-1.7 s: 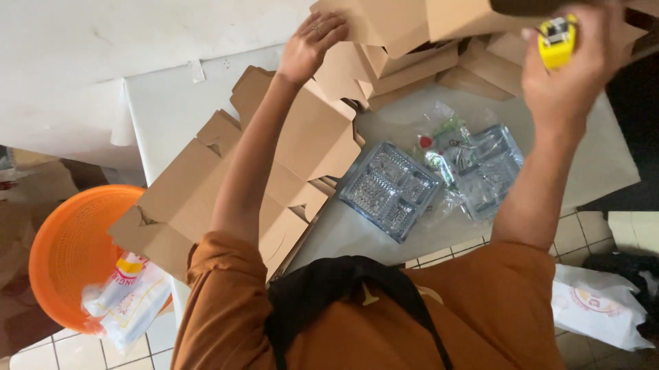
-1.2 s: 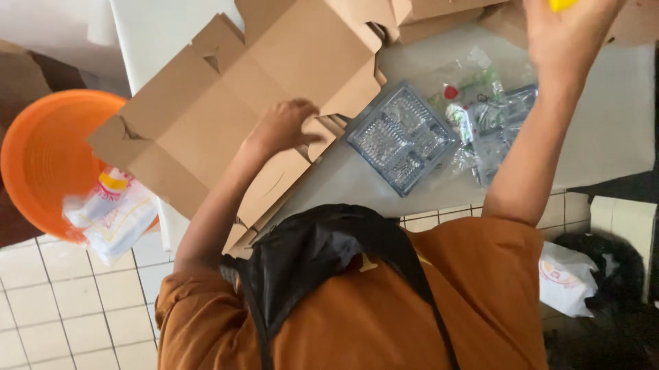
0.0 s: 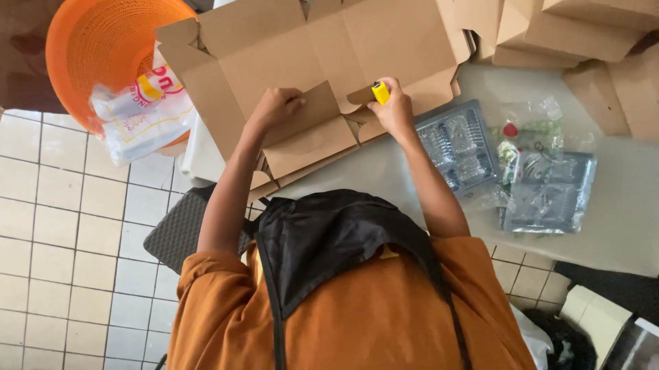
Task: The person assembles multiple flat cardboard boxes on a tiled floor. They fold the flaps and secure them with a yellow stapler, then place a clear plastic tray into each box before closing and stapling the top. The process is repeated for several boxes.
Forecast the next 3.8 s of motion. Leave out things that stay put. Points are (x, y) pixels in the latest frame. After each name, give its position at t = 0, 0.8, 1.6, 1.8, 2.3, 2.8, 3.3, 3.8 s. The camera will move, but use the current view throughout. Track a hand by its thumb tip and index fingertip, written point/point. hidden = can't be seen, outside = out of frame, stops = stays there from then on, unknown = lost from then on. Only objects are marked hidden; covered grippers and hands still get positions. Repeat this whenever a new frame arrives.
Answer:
yellow stapler: (381, 92) (344, 109) (399, 102) (388, 89) (344, 66) (357, 165) (367, 145) (368, 139)
brown cardboard box: (309, 67) (302, 53) (296, 64) (293, 64) (284, 61) (234, 36) (261, 59) (269, 71)
left hand: (303, 101)/(302, 98) (300, 110)/(298, 109) (304, 123)/(324, 101) (303, 124)/(329, 102) (314, 121)/(314, 113) (255, 47)/(262, 46) (306, 71)/(308, 58) (326, 76)/(331, 62)
right hand: (368, 103)/(379, 84) (337, 109)/(338, 100) (420, 84)/(399, 83) (415, 78)/(389, 67) (333, 62)/(334, 64) (336, 174)/(349, 139) (366, 124)/(366, 117) (363, 117)/(368, 108)

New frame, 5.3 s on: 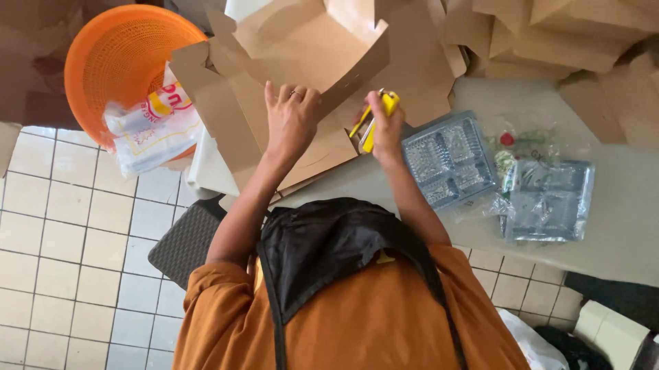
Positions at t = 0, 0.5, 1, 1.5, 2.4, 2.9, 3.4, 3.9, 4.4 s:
yellow stapler: (376, 117) (345, 62) (441, 71) (486, 48) (378, 80) (391, 67) (352, 101) (357, 51) (359, 40)
brown cardboard box: (304, 51) (303, 54) (311, 79) (371, 80) (289, 86) (295, 86) (295, 89) (279, 83) (261, 74)
left hand: (315, 103)/(315, 99) (325, 108)/(325, 105) (282, 106)/(267, 73) (325, 158)/(327, 151) (328, 129)/(333, 102) (323, 91)/(328, 84) (333, 104)/(339, 93) (331, 108)/(331, 100) (309, 91)/(305, 89)
right hand: (367, 97)/(365, 96) (340, 48)/(336, 56) (502, 41)/(432, 64) (539, 14)/(476, 57) (363, 95)/(363, 67) (367, 78)/(382, 58) (357, 103)/(350, 83) (359, 25)/(351, 36) (359, 20)/(348, 24)

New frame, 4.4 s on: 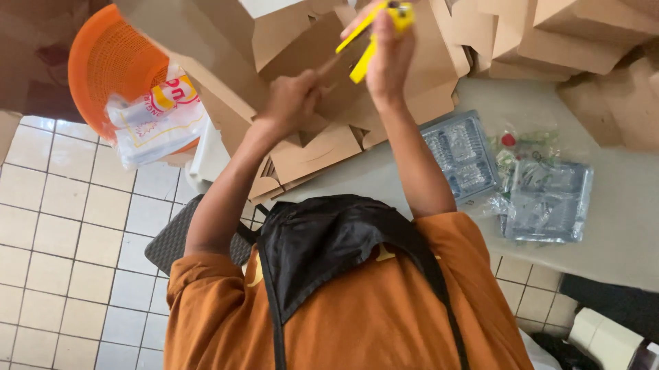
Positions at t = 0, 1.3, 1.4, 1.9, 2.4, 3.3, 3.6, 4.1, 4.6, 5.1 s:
yellow stapler: (375, 37) (352, 119) (354, 116) (374, 67) (357, 105) (367, 38) (445, 122) (417, 171) stops
brown cardboard box: (273, 67) (307, 60) (309, 61) (295, 76) (323, 43) (322, 38) (318, 66) (308, 89) stops
left hand: (319, 87)/(315, 84) (313, 55)/(305, 17) (318, 58)/(310, 24) (343, 104)/(345, 63) (336, 104)/(341, 76) (328, 95)/(334, 87) (277, 100)/(284, 91) (274, 98)/(272, 76) (389, 183)/(394, 179) (399, 188)/(411, 178)
right hand: (377, 17)/(364, 21) (344, 103)/(343, 93) (343, 94)/(345, 87) (338, 78)/(381, 12) (364, 72)/(345, 75) (358, 30)/(356, 48) (421, 124)/(435, 115) (403, 180)/(414, 174) (408, 181)/(414, 178) (413, 176)/(421, 170)

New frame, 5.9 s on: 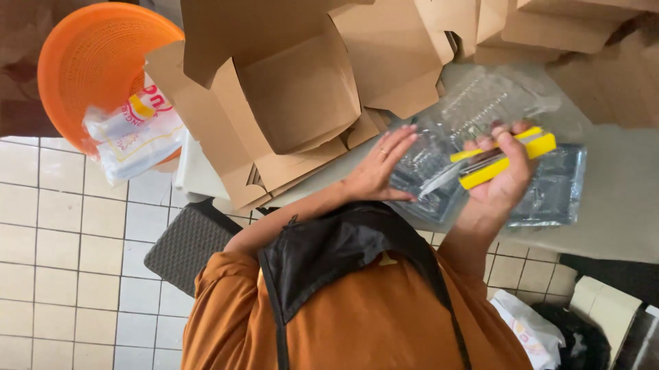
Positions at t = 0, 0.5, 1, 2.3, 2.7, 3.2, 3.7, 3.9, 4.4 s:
yellow stapler: (502, 156) (307, 95) (311, 144) hidden (384, 111) (324, 116) (315, 117) (311, 129) (367, 85)
brown cardboard box: (288, 77) (278, 59) (294, 58) hidden hidden hidden hidden hidden hidden
brown cardboard box: (278, 159) (278, 159) (278, 159) (278, 159) (311, 78) (304, 63) (275, 64) (265, 69) (244, 81)
clear plastic tray: (484, 118) (286, 71) (300, 76) hidden hidden hidden hidden hidden hidden
stack of clear plastic trays: (427, 175) (429, 161) stops
left hand: (412, 198)/(415, 137) (250, 74)/(213, 39) (314, 96)/(304, 57) (314, 158)/(314, 138) (291, 117)/(289, 116) (294, 122)/(296, 118) (298, 115)/(299, 109) (301, 123)/(299, 118) (287, 118)/(293, 97)
right hand: (502, 133)/(516, 125) (299, 105)/(306, 82) (313, 148)/(310, 130) (609, 65)/(635, 49) (374, 118)/(377, 103) (327, 112)/(323, 103) (319, 112)/(312, 103) (317, 118)/(310, 113) (371, 71)/(362, 65)

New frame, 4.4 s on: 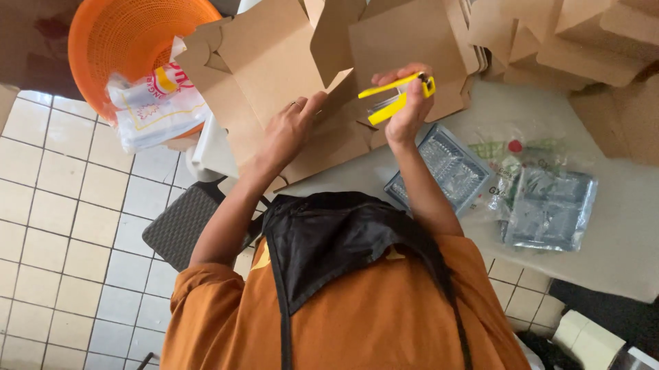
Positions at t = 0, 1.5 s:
yellow stapler: (397, 97) (381, 127)
brown cardboard box: (288, 72) (285, 55)
left hand: (311, 116)/(320, 97) (311, 58)/(299, 31)
right hand: (405, 84)/(395, 77) (377, 105)/(383, 99)

